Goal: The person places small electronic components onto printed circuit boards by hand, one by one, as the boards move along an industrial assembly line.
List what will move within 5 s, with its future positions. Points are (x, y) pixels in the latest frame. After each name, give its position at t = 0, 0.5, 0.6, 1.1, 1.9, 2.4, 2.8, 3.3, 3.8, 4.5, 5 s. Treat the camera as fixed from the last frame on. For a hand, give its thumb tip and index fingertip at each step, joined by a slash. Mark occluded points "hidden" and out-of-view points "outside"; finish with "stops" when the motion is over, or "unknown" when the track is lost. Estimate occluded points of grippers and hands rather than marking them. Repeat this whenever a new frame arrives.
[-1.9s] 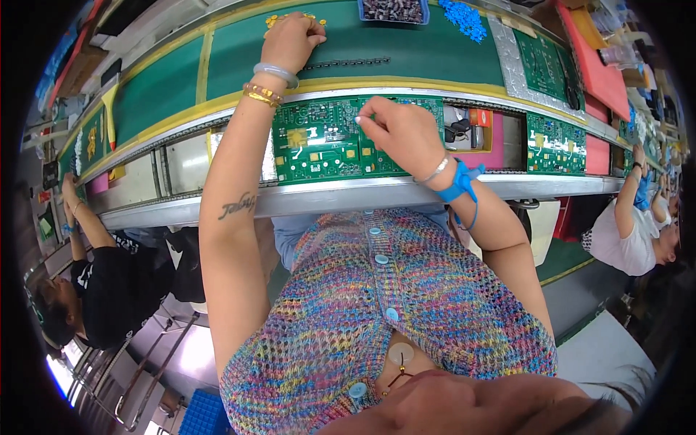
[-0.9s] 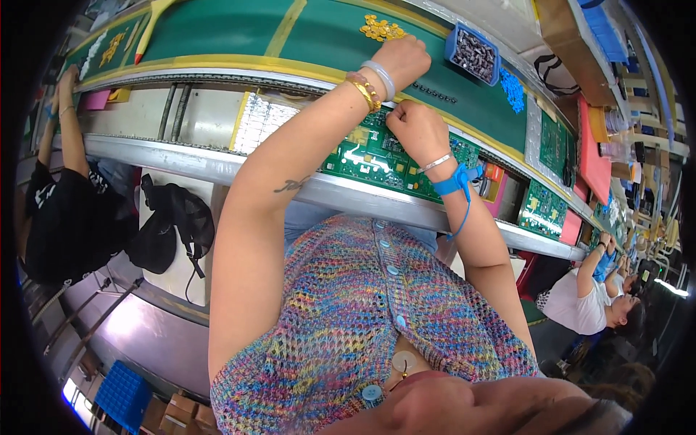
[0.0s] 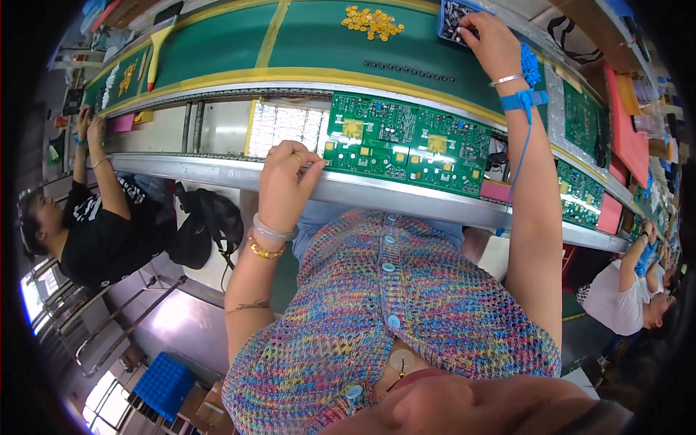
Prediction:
small black capacitor: hidden hidden hidden hidden hidden (442, 92) (418, 136) (404, 144) (375, 152) (382, 166) (393, 173)
left hand: (323, 168)/(317, 164) (321, 173)/(315, 173) (319, 173)/(315, 173) (396, 97)/(390, 90) (451, 41)/(454, 36) (435, 89)/(440, 87) (408, 137)/(416, 132) (391, 148)/(400, 140) (368, 159)/(372, 149) (375, 172)/(381, 162) (384, 174)/(395, 168)
right hand: (463, 29)/(465, 23) (462, 78)/(465, 70) (462, 79)/(464, 70) (465, 135)/(464, 123) (490, 170)/(488, 160) (472, 192)/(474, 185) (471, 193)/(471, 185) (489, 75)/(489, 66) (459, 23)/(454, 24) (469, 66)/(473, 59) (475, 115)/(477, 105)

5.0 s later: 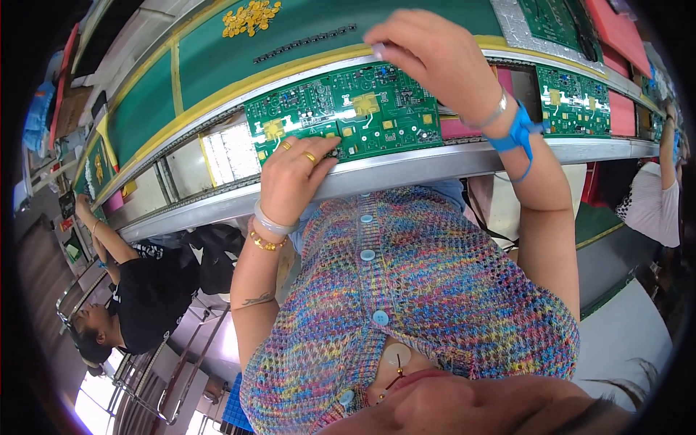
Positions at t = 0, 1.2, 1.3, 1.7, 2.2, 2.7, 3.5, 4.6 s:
green circuit board: (293, 120) (293, 120) (293, 120) (293, 120) (293, 120) (293, 120) (315, 110) (519, 96)
green circuit board: (384, 109) (384, 109) (384, 109) (384, 109) (384, 109) (384, 109) (402, 95) (577, 105)
left hand: (329, 157)/(336, 146) (303, 161)/(306, 144) (308, 160)/(310, 141) (315, 163)/(314, 151) (317, 162)/(316, 146) (292, 208)/(284, 175) (195, 430)/(139, 434) (159, 417)/(120, 426)
right hand: (384, 55)/(381, 42) (439, 137)/(444, 130) (438, 135)/(444, 129) (431, 153)/(447, 143) unknown

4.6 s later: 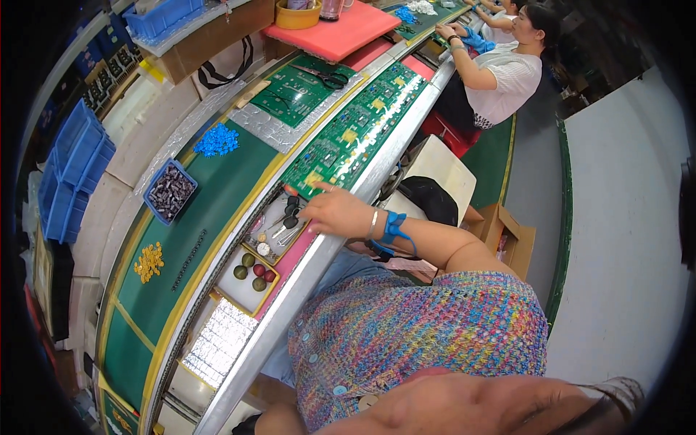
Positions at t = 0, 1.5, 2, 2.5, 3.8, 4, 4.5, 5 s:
green circuit board: (324, 172) (367, 116) (357, 118) (365, 123) stops
green circuit board: (357, 130) (390, 93) (386, 91) (390, 95) stops
green circuit board: hidden hidden (164, 427) (164, 427) (196, 364) (205, 341) (194, 339) (194, 339)
green circuit board: hidden (178, 404) (178, 404) (178, 404) (229, 315) (250, 282) stops
right hand: (314, 233)/(305, 219) (349, 162)/(348, 153) (342, 163)/(337, 150) (263, 327)/(254, 322) (219, 222)/(214, 218) (217, 223)/(214, 219) (244, 255)/(238, 251) (245, 259)/(241, 256)

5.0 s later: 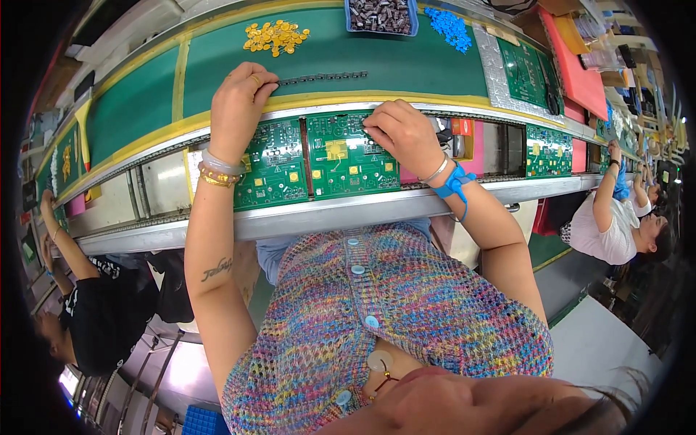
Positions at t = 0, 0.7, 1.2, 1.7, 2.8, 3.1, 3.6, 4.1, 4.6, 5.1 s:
green circuit board: (351, 154) (354, 153) (373, 151) stops
left hand: (274, 85)/(273, 79) (231, 142)/(230, 135) (259, 159)/(259, 148) (282, 141)/(282, 133) (276, 53)/(268, 51) (266, 50)/(264, 46) (279, 71)/(276, 67) (325, 197)/(320, 192) (326, 197)/(320, 198) (323, 196)/(315, 198)
right hand: (371, 131)/(373, 125) (376, 136)/(372, 128) (460, 53)/(464, 50) (458, 50)/(460, 44) (384, 121)/(388, 122) (380, 118)/(388, 120) (378, 115)/(389, 118) (453, 46)/(459, 45) (445, 49)/(452, 49) (443, 48)/(450, 48)

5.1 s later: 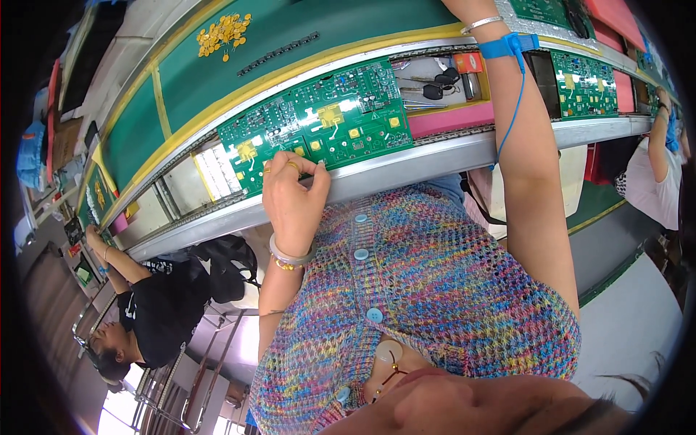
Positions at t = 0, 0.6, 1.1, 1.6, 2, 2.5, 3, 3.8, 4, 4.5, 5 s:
left hand: (321, 169)/(313, 174) (248, 89)/(236, 96) (256, 48)/(251, 46) (224, 88)/(224, 82) (241, 156)/(238, 148) (265, 186)/(258, 184) (265, 187)/(260, 190) (262, 191)/(257, 195) (263, 188)/(258, 193) (257, 171)/(251, 175) outside
right hand: outside outside (295, 109)/(303, 106) (291, 97)/(303, 95) (294, 96)/(306, 94) (292, 132)/(295, 120) (335, 124)/(332, 117) (329, 132)/(329, 124) (328, 131)/(329, 124) outside outside

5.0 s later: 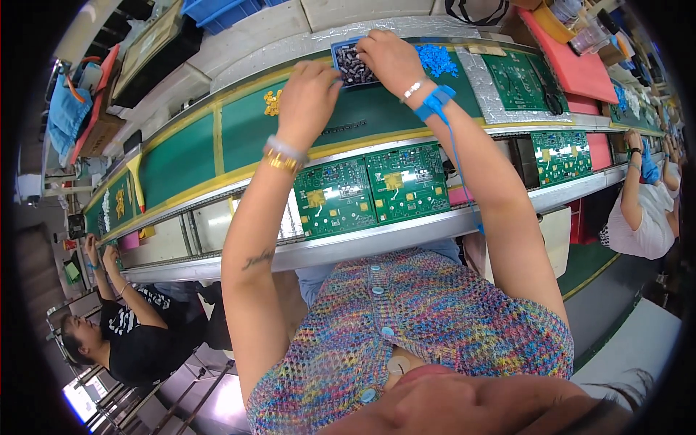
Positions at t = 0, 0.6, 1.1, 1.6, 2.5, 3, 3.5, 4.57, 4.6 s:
small black capacitor: hidden (421, 130) (424, 202) (433, 202) stops
small black capacitor: hidden hidden hidden (356, 143) (340, 193) (348, 204) (357, 217) stops
small black capacitor: hidden hidden hidden hidden hidden hidden (330, 110) (346, 114) (346, 112)
left hand: (339, 85)/(335, 78) (354, 63)/(356, 63) (363, 62)/(362, 62) (354, 147)/(354, 139) (336, 201)/(336, 188) (341, 213)/(343, 202) (353, 223)/(354, 208) stops
right hand: (365, 57)/(366, 54) (424, 141)/(421, 131) (434, 206)/(431, 200) (442, 203)/(439, 198) (381, 63)/(384, 58) (360, 65)/(364, 61) (336, 113)/(335, 101) (356, 117)/(349, 106) (356, 116)/(349, 106)

